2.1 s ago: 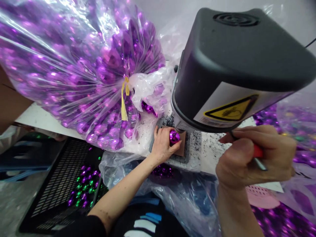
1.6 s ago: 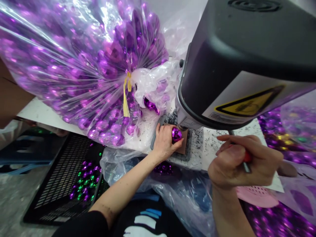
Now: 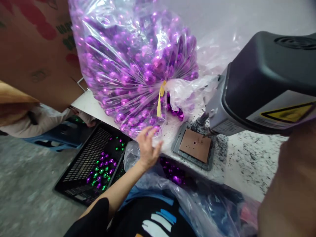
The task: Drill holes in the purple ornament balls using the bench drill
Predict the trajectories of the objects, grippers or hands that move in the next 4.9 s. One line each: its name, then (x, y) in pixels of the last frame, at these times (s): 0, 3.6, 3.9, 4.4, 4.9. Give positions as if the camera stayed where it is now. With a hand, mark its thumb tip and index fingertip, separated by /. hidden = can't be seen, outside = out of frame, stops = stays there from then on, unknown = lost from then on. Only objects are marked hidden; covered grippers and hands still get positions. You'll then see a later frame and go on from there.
drill feed lever with red grip: hidden outside outside (307, 163) (285, 167)
left hand: (162, 143)/(156, 129) (200, 147)/(199, 136) (201, 148)/(200, 136) stops

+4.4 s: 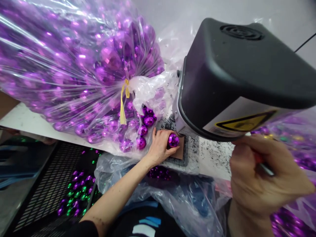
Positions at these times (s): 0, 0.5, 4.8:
drill feed lever with red grip: (257, 159) (242, 164) hidden
purple ornament ball: (141, 143) (141, 143) (169, 138)
left hand: (176, 147)/(176, 135) (177, 147)/(176, 134) (173, 142)/(169, 131)
right hand: (233, 144)/(230, 146) (221, 149)/(223, 147) unknown

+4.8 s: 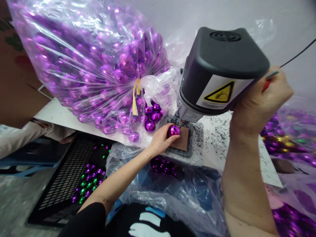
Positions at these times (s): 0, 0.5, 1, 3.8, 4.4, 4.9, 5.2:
purple ornament ball: (150, 126) (150, 126) (150, 126) (160, 126) (177, 132) stops
left hand: (178, 135)/(175, 125) (183, 138)/(179, 127) (182, 137)/(179, 128) (164, 132)/(161, 119) (181, 137)/(177, 125) stops

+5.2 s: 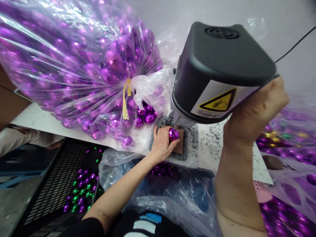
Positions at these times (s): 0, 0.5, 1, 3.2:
drill feed lever with red grip: (273, 79) (273, 107) (228, 145) (270, 81)
left hand: (177, 139)/(172, 129) (177, 140)/(172, 130) (177, 140)/(173, 130) (144, 125)/(145, 117)
right hand: (270, 70)/(242, 93) (261, 96)/(239, 107) (219, 139)/(220, 133) (271, 65)/(243, 95)

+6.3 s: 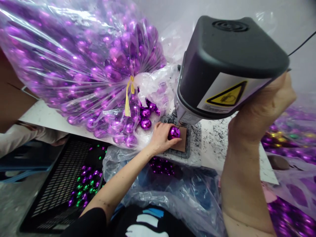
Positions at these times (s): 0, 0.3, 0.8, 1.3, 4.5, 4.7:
drill feed lever with red grip: (285, 72) (284, 72) (262, 124) (236, 143) (268, 86) (268, 86)
left hand: (181, 138)/(177, 128) (181, 139)/(179, 129) (179, 138)/(176, 129) (179, 138)/(176, 130) (150, 128)/(151, 118) (152, 125)/(152, 118)
right hand: (288, 63)/(242, 85) (291, 63)/(244, 86) (243, 114)/(234, 117) (219, 131)/(221, 132) unknown

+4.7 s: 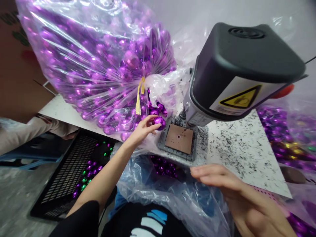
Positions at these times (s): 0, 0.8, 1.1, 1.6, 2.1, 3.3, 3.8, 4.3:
drill feed lever with red grip: (283, 92) (283, 92) (283, 92) (283, 92) (283, 92) (283, 92) (297, 104) (248, 147)
purple ornament ball: (159, 123) (177, 135) (182, 133) (175, 130) (181, 135) stops
left hand: (159, 125)/(160, 119) (181, 141)/(176, 129) (186, 138)/(182, 127) (178, 132)/(176, 126) (187, 141)/(181, 129) stops

